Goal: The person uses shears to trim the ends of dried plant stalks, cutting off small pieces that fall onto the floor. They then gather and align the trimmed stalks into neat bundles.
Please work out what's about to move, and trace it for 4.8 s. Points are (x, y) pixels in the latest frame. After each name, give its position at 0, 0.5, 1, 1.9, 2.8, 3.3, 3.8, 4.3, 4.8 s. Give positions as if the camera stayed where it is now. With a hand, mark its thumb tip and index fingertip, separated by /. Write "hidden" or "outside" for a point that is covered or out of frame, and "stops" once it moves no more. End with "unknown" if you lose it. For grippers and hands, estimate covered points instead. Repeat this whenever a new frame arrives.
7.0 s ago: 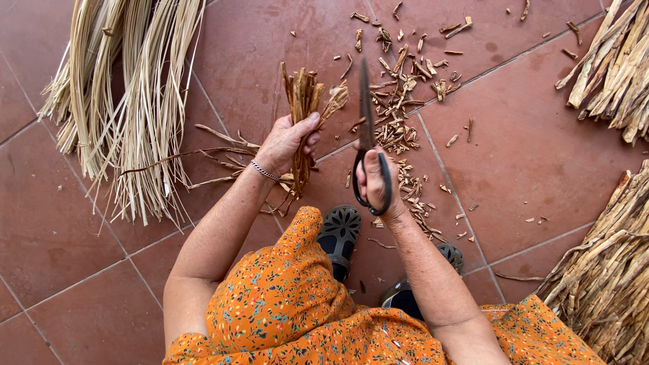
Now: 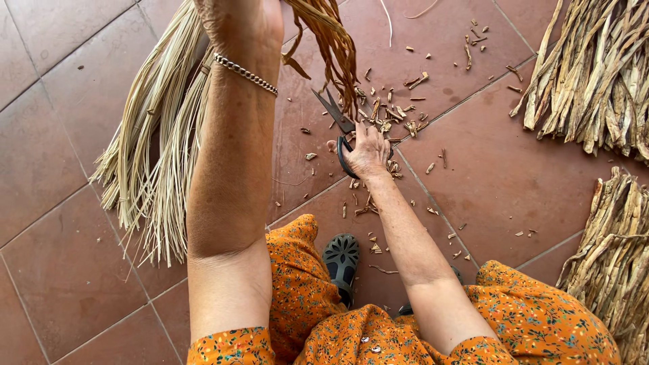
black-handled shears: (345, 126) (346, 155) (403, 138) (369, 134) (377, 147) (348, 170) stops
handful of brown dried stalks: hidden hidden outside outside outside (266, 22) (313, 49) (491, 82) (558, 244)
right hand: (329, 144)/(357, 123) (334, 158)/(349, 159) (424, 147)/(388, 145) (393, 139)/(359, 137) (382, 142)/(365, 152) (351, 183)/(361, 174) (374, 148)/(423, 112) (506, 161)/(512, 140) (538, 294)/(550, 296)

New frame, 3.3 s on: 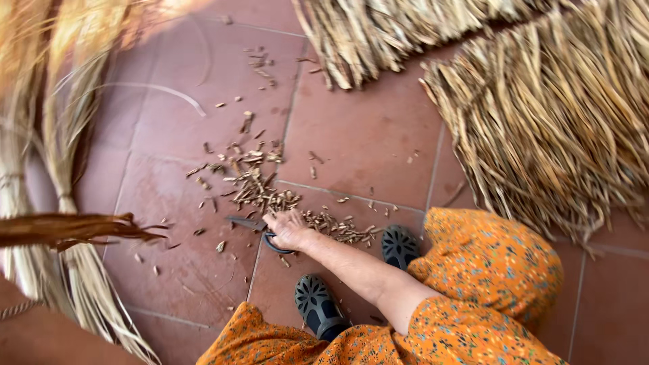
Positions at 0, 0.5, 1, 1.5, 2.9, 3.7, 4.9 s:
handful of brown dried stalks: (58, 209) (124, 188) (260, 112) (433, 152) hidden hidden hidden
pile of golden-brown dried stalks: (548, 117) (548, 117) (548, 117) (548, 117) (565, 109) (540, 119) (507, 139)
right hand: (271, 237)/(272, 225) (240, 215)/(249, 160) (324, 150)/(313, 133) (456, 195)/(463, 189) (444, 137)/(455, 116) (492, 116)/(527, 90) (549, 94)/(554, 81)

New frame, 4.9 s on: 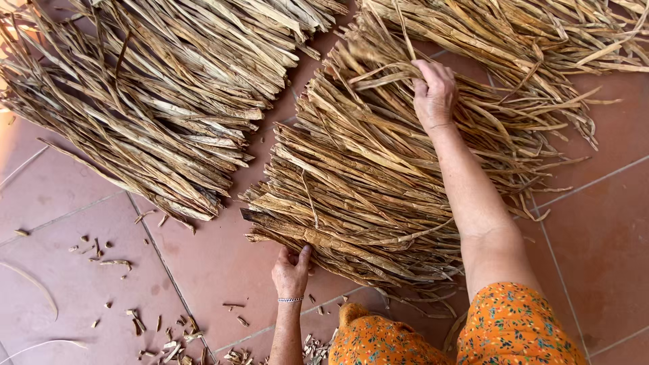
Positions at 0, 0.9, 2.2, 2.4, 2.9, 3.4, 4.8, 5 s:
pile of golden-brown dried stalks: (406, 152) (402, 157) (386, 180) (383, 172) stops
left hand: (308, 246)/(300, 252) (308, 245)/(300, 248) (307, 260)/(279, 246) (291, 270)/(274, 259) (241, 359)/(236, 348) outside outside outside
right hand: (419, 78)/(415, 64) (359, 142)/(375, 93) (353, 223)/(348, 211) (327, 244)/(322, 236) (236, 223)/(230, 209) (194, 193)/(177, 173) outside outside

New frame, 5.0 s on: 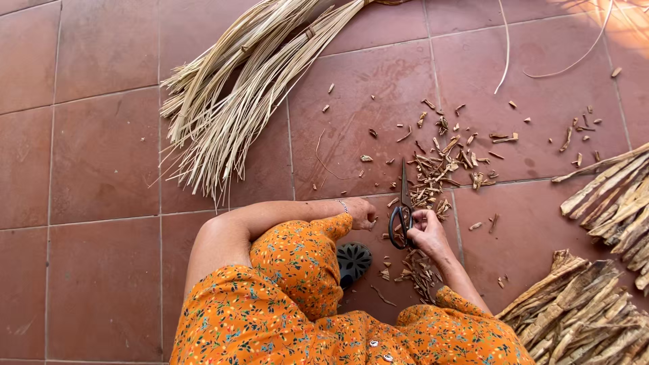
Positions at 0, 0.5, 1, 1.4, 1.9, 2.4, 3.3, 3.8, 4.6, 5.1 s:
black-handled shears: (404, 205) (456, 227) (481, 240) (460, 229) (413, 230) (423, 221) (359, 279) (410, 228) (394, 140) (433, 261)
heap of small stalk clippings: (431, 177) (431, 177) (431, 177) (431, 177) (431, 177) (429, 188) (412, 184) (423, 171) (440, 103) (442, 108)
left hand: (370, 228)/(370, 222) (365, 231)/(367, 227) (399, 236)/(399, 233) (462, 233)/(463, 233) (420, 228)/(416, 225) (424, 229)/(419, 228) (362, 277)/(372, 282) (404, 229)/(424, 218) (404, 143)/(401, 141) (430, 261)/(441, 258)
right hand: (406, 228)/(415, 214) (444, 250)/(456, 230) (458, 263)/(487, 240) (463, 279)/(494, 269) (534, 317)/(559, 322) (443, 290)/(444, 290) (442, 361)/(449, 362) outside (336, 310)/(342, 308) (400, 317)/(426, 321)

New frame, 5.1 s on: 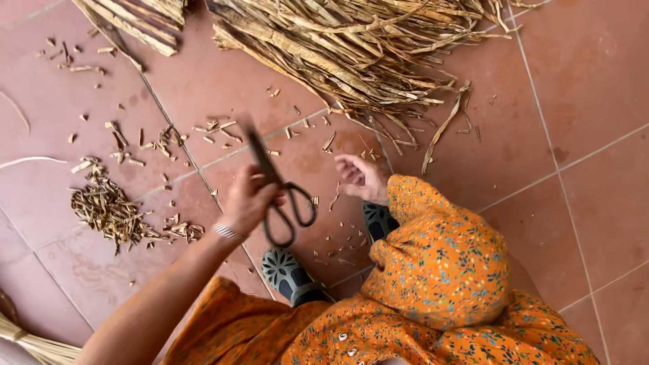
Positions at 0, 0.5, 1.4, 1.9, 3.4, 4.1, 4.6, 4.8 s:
black-handled shears: (272, 182) (414, 141) (425, 56) (400, 60) stops
single dried stalk strip: (444, 127) (444, 127) (444, 127) (451, 116) (340, 97) (334, 124) (349, 142) (330, 88)
left hand: (274, 186)/(268, 173) (378, 167)/(380, 153) (213, 152)/(216, 148) (308, 150)/(310, 145) (286, 71)/(290, 68) (283, 112)/(244, 95) (350, 129)/(352, 128) (307, 67)/(310, 74)
right hand: (341, 192)/(337, 158) (401, 158)/(417, 128) (427, 78)/(437, 40) (437, 119)/(454, 123) (385, 112)/(379, 107) (371, 125)/(370, 120) (379, 103)/(376, 100) (396, 96)/(402, 83)

